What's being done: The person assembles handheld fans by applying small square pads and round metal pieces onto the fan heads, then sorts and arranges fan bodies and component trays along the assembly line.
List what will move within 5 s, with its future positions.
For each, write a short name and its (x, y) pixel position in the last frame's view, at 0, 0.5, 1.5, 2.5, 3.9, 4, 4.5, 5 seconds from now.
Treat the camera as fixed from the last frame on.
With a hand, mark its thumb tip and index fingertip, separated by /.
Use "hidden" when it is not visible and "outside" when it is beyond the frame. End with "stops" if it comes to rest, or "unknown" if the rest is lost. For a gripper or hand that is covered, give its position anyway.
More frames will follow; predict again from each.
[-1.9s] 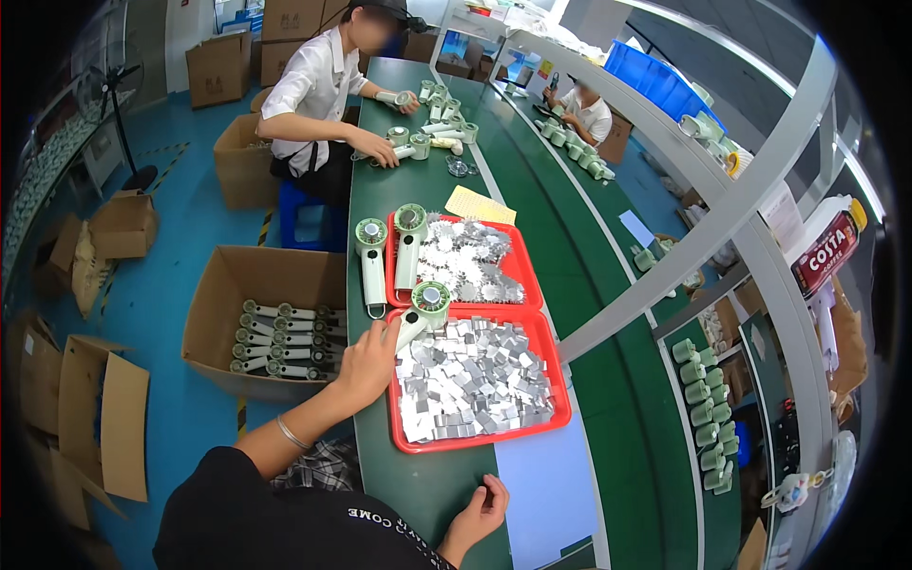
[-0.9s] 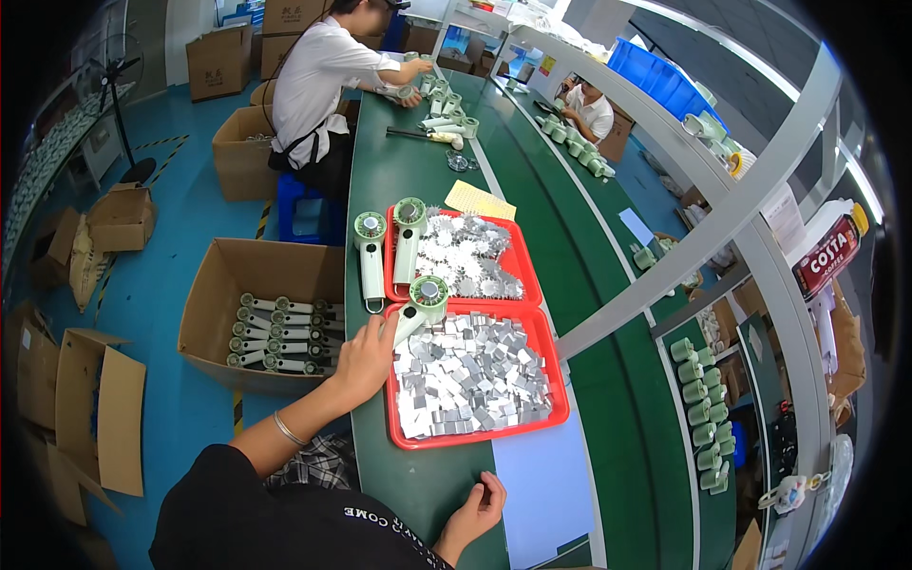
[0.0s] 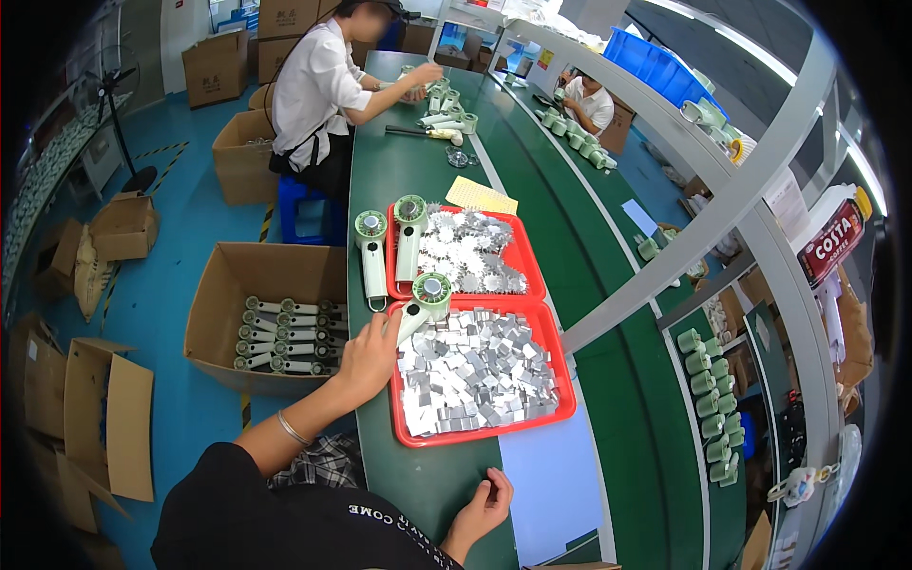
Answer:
pale green handheld fan: (419, 309) (408, 272) (424, 169) stops
pale green handheld fan: (372, 256) (372, 256) (372, 256) (358, 182) (394, 156) stops
pale green handheld fan: (409, 241) (409, 241) (409, 241) (409, 241) (409, 199) (401, 183) (389, 195) (393, 191)
left hand: (385, 348)/(395, 312) (381, 308)/(386, 265) (373, 182)/(362, 169) (359, 203)/(348, 177) (412, 227)/(403, 180) (398, 208)/(407, 164) (383, 212)/(406, 183) (469, 222)/(465, 203)
right hand: (485, 483)/(489, 472) (483, 485)/(486, 474) (479, 482)/(482, 476) (475, 485)/(479, 478) (477, 481)/(482, 474) (477, 481)/(483, 474) (468, 487)/(474, 477) (515, 302)/(530, 289)

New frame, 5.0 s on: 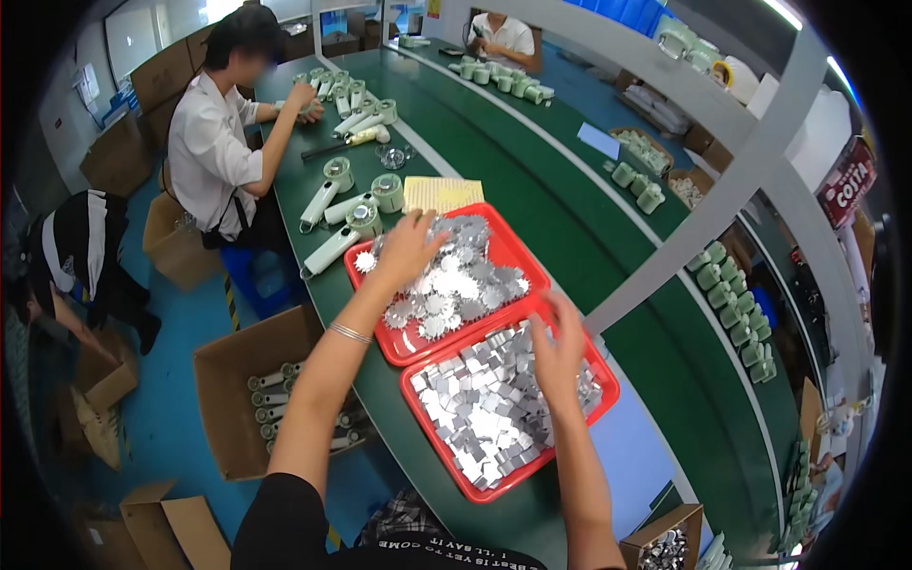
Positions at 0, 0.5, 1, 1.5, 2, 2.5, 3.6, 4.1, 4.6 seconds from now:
handful of toothed round metal pieces: hidden (466, 236) (462, 238) (466, 233) (464, 231) (466, 236) (451, 241) (426, 235) (428, 233)
left hand: (448, 236)/(435, 213) (449, 227)/(435, 223) (454, 224)/(439, 228) (460, 234)/(449, 224) (457, 225)/(446, 227) (453, 220)/(447, 223) (440, 223)/(441, 216) (413, 208)/(408, 197) (415, 213)/(412, 211)
right hand: (538, 320)/(547, 298) (482, 215)/(497, 219) (465, 214)/(491, 214) (463, 218)/(485, 210) (464, 220)/(486, 207) (471, 218)/(492, 205) (458, 217)/(474, 209) (444, 215)/(463, 200) (444, 222)/(458, 215)

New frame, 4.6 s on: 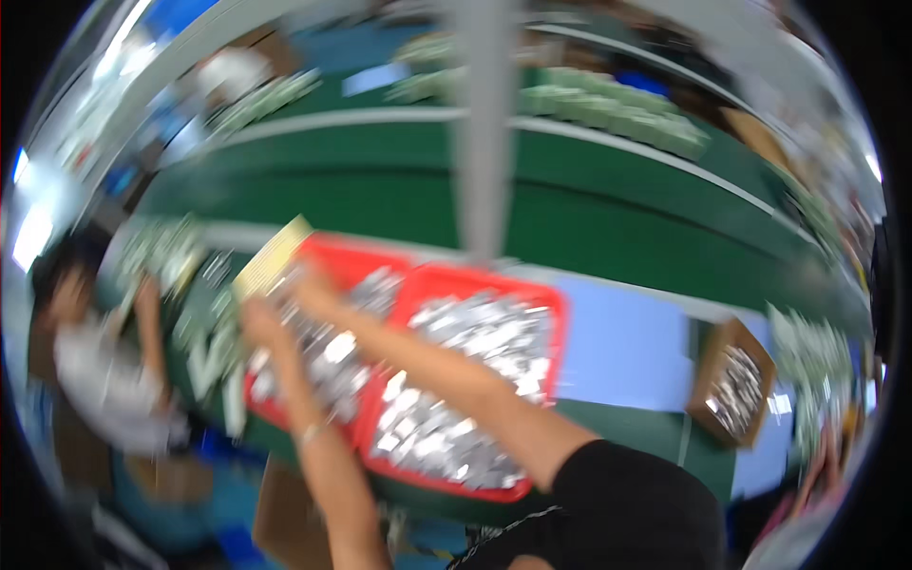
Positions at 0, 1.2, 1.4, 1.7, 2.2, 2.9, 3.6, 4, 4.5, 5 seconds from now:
handful of toothed round metal pieces: (285, 304) (417, 282) (486, 289) (610, 291) (783, 346) (829, 403) (820, 421) (816, 422) (815, 407) (815, 407)
left hand: (261, 298)/(260, 297) (398, 251)/(373, 257) (501, 256)/(461, 252) (652, 256)/(606, 246) (811, 319)/(788, 302) (847, 388)/(836, 372) (834, 397)/(825, 392) (837, 398)/(826, 398) (860, 334)/(850, 325) (707, 361)/(692, 328)
right hand: (285, 286)/(291, 267) (418, 247)/(413, 255) (509, 261)/(497, 273) (641, 266)/(632, 275) (798, 326)/(791, 324) (836, 390)/(833, 379) (828, 403)/(826, 401) (832, 398)/(826, 396) (861, 360)/(858, 355) (756, 401)/(766, 384)

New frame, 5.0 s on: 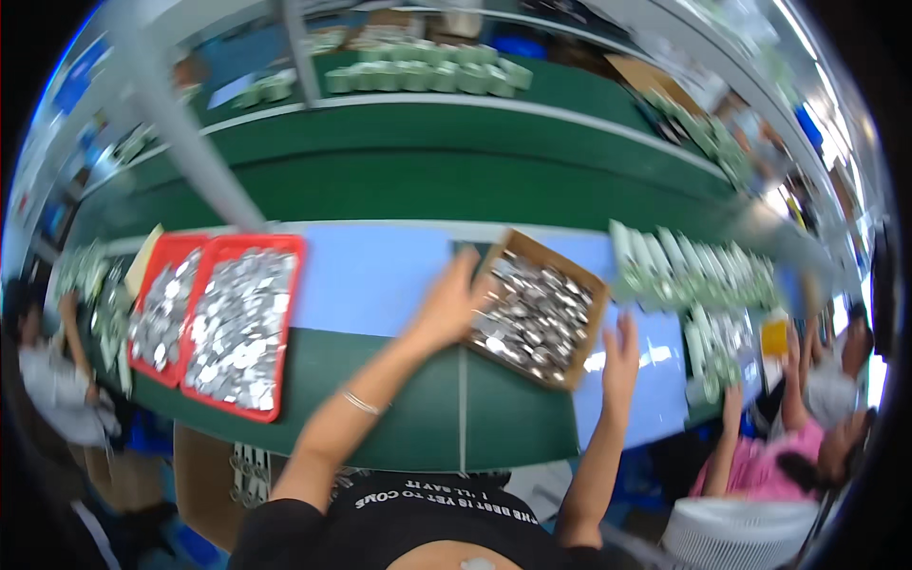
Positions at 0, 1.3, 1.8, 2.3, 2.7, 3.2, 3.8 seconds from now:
small cardboard box of round metal caps: (536, 309) (197, 239) stops
left hand: (489, 283)/(470, 251) (160, 242)/(169, 238) (231, 320)/(217, 305) (277, 312)/(253, 304) (278, 298)/(256, 296) (270, 291)/(250, 288) (262, 288)/(247, 285)
right hand: (606, 331)/(626, 312) (221, 240)/(237, 232) (281, 249)/(289, 234) (270, 267)/(286, 247) stops

